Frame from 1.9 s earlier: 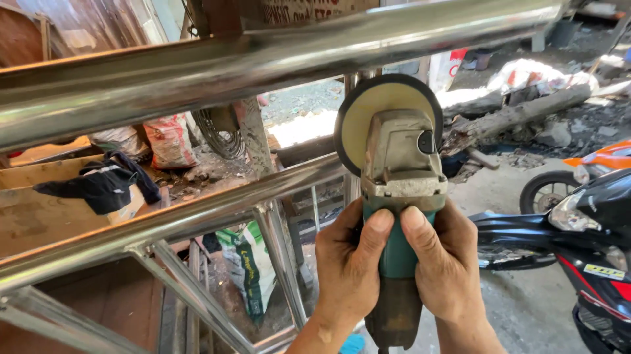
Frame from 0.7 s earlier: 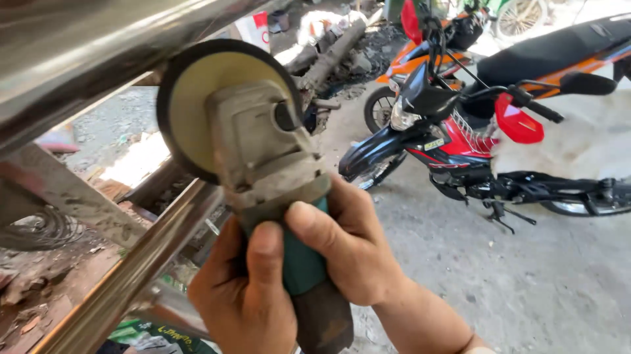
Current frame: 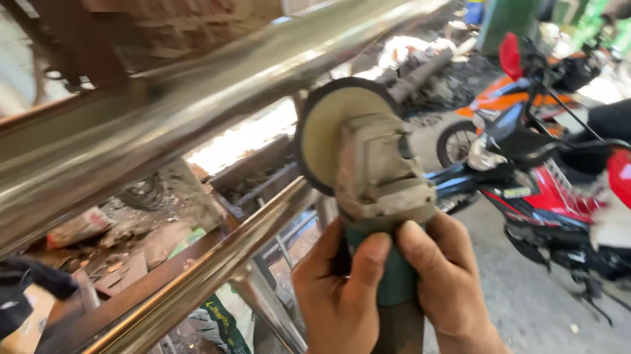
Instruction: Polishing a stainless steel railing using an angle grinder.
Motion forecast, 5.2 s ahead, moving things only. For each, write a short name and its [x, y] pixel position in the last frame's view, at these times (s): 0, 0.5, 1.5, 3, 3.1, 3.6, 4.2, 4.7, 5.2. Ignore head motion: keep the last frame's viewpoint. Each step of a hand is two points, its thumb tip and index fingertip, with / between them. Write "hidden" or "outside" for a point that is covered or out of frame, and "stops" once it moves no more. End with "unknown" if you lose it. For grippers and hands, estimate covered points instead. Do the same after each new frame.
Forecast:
teal angle grinder with yellow disc: [383, 208] [375, 204] [365, 211] [397, 195] [397, 195] [398, 191] [404, 182] [432, 171] [442, 165]
left hand: [378, 245]/[373, 216] [374, 241]/[370, 214] [351, 244]/[350, 208] [426, 228]/[393, 193] [430, 225]/[396, 190] [434, 222]/[396, 188] [446, 208]/[413, 184] [484, 187]/[436, 170] [500, 176]/[449, 166]
right hand: [407, 234]/[382, 212] [405, 226]/[378, 207] [396, 233]/[380, 203] [430, 215]/[397, 192] [429, 214]/[401, 191] [424, 210]/[386, 194] [428, 200]/[389, 184] [452, 184]/[405, 181] [461, 172]/[409, 172]

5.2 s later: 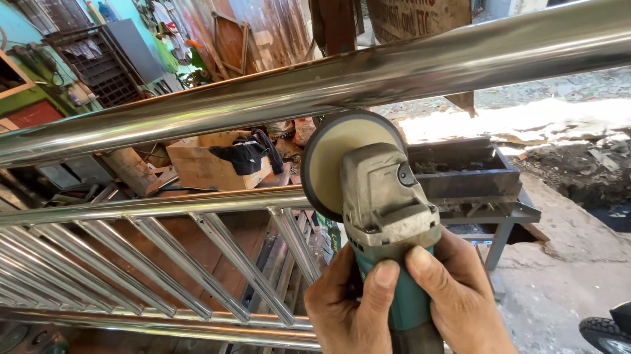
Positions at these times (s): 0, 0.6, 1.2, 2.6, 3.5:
teal angle grinder with yellow disc: [390, 233] [399, 234] [394, 233] [375, 226] [360, 226]
left hand: [391, 270]/[384, 236] [400, 277]/[400, 240] [404, 277]/[399, 242] [357, 263]/[370, 230] [317, 258]/[342, 221]
right hand: [416, 255]/[392, 225] [431, 251]/[407, 221] [426, 251]/[401, 224] [397, 247]/[379, 216] [392, 256]/[393, 218]

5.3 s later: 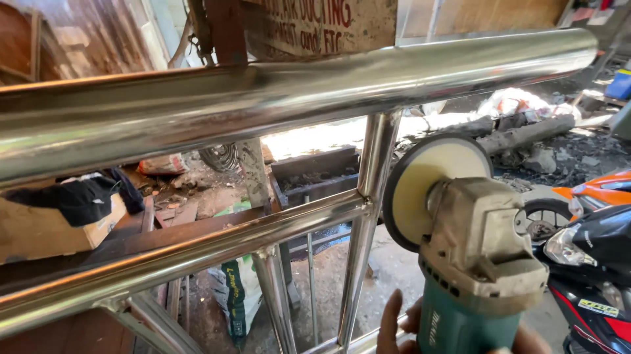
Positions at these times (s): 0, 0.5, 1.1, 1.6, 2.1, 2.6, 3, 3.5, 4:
teal angle grinder with yellow disc: [475, 275] [453, 247] [459, 243] [462, 277] [510, 296] [475, 334] [476, 343] [452, 350] outside
left hand: [419, 336]/[405, 308] [441, 348]/[442, 287] outside/[441, 284] [468, 349]/[445, 298] outside/[493, 310] outside/[467, 344] outside outside outside
right hand: [490, 334]/[474, 293] [466, 341]/[441, 291] [484, 344]/[445, 285] outside/[451, 303] outside/[494, 311] outside/[479, 342] outside outside outside

